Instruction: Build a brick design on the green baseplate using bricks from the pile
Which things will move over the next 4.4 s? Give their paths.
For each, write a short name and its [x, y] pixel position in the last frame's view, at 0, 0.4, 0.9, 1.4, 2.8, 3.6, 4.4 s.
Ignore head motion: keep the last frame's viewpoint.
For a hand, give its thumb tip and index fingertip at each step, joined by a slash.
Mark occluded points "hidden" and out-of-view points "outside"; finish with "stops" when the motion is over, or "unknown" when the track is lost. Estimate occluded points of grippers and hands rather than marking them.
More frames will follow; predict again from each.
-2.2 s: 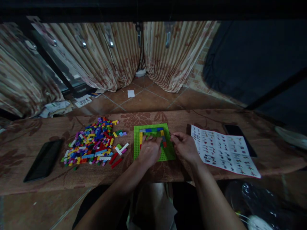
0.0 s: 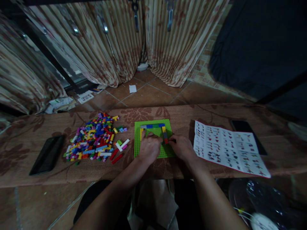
left hand: [159, 144]/[161, 146] [159, 144]/[162, 147] [159, 145]/[162, 147] [159, 145]/[161, 147] [159, 145]/[162, 146] [144, 140]/[148, 135] [148, 145]/[151, 144]
right hand: [170, 141]/[167, 142] [170, 141]/[167, 142] [170, 141]/[167, 142] [170, 141]/[167, 142] [169, 139]/[168, 142] [171, 138]/[169, 139] [159, 145]/[156, 141]

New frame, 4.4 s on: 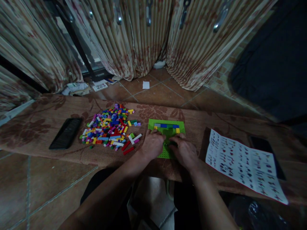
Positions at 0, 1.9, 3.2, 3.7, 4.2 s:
dark blue brick: hidden hidden [113, 121] [126, 127] hidden
left hand: [161, 143]/[164, 142] [172, 138]/[176, 136] [156, 130]/[161, 126] [157, 130]/[164, 126] [143, 117]/[150, 114]

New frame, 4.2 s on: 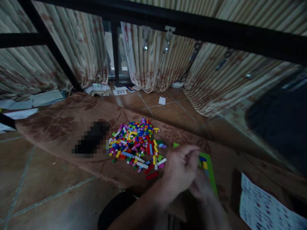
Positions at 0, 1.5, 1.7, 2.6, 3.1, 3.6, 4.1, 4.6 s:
dark blue brick: hidden [215, 159] [215, 160] [212, 160] [210, 160] [207, 159] stops
left hand: [198, 152]/[204, 150] [195, 154]/[195, 152] [195, 154]/[195, 152] [195, 156]/[196, 154] [195, 156]/[196, 154] [195, 155]/[196, 154] [195, 156]/[197, 155] [198, 159]/[198, 157]
right hand: [186, 157]/[178, 157] [214, 162]/[209, 156] [214, 164]/[211, 157] [213, 161]/[210, 158] [212, 160]/[210, 157] [211, 161]/[207, 158] stops

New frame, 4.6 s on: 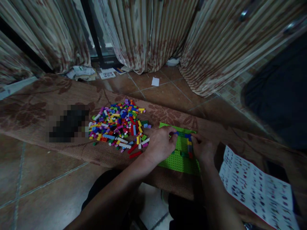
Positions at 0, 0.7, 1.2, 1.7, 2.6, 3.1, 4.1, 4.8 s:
dark green brick: [144, 122] [144, 122] [144, 122] [144, 122] [141, 121] [177, 130] [178, 129] [184, 132]
left hand: [176, 135]/[178, 133] [169, 127]/[172, 125] [180, 130]/[182, 138] [193, 141]/[186, 154] [183, 135]/[173, 148] [174, 135]/[179, 122] [179, 131]/[179, 128] [185, 135]/[186, 131]
right hand: [193, 137]/[191, 134] [200, 137]/[197, 135] [203, 135]/[200, 132] [147, 136]/[145, 134] [139, 122]/[139, 120] [185, 130]/[182, 131] [210, 140]/[204, 139] [204, 141]/[198, 140]

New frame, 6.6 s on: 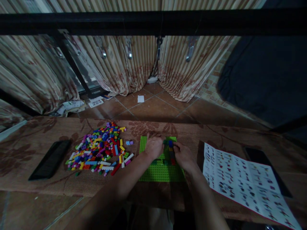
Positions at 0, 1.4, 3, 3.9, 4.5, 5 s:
light blue brick: [128, 142] [128, 142] [126, 140] [167, 143] [173, 153] [171, 153]
left hand: [163, 145]/[165, 142] [169, 167]/[174, 169] [133, 144]/[139, 140] [164, 144]/[166, 142] [139, 133]/[141, 132] [135, 132]/[138, 131]
right hand: [175, 146]/[171, 143] [135, 153]/[134, 151] [130, 143]/[128, 140] [168, 144]/[169, 141] [172, 151]/[174, 152] [171, 150]/[174, 151]

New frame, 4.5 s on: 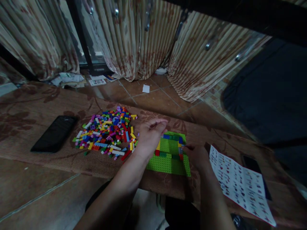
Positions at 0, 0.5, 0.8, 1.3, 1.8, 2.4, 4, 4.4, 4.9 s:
left hand: [168, 123]/[169, 123] [164, 122]/[166, 122] [163, 121]/[165, 122] [161, 121]/[164, 121] [162, 121]/[164, 121] [162, 121]/[164, 122] [160, 121]/[161, 120] stops

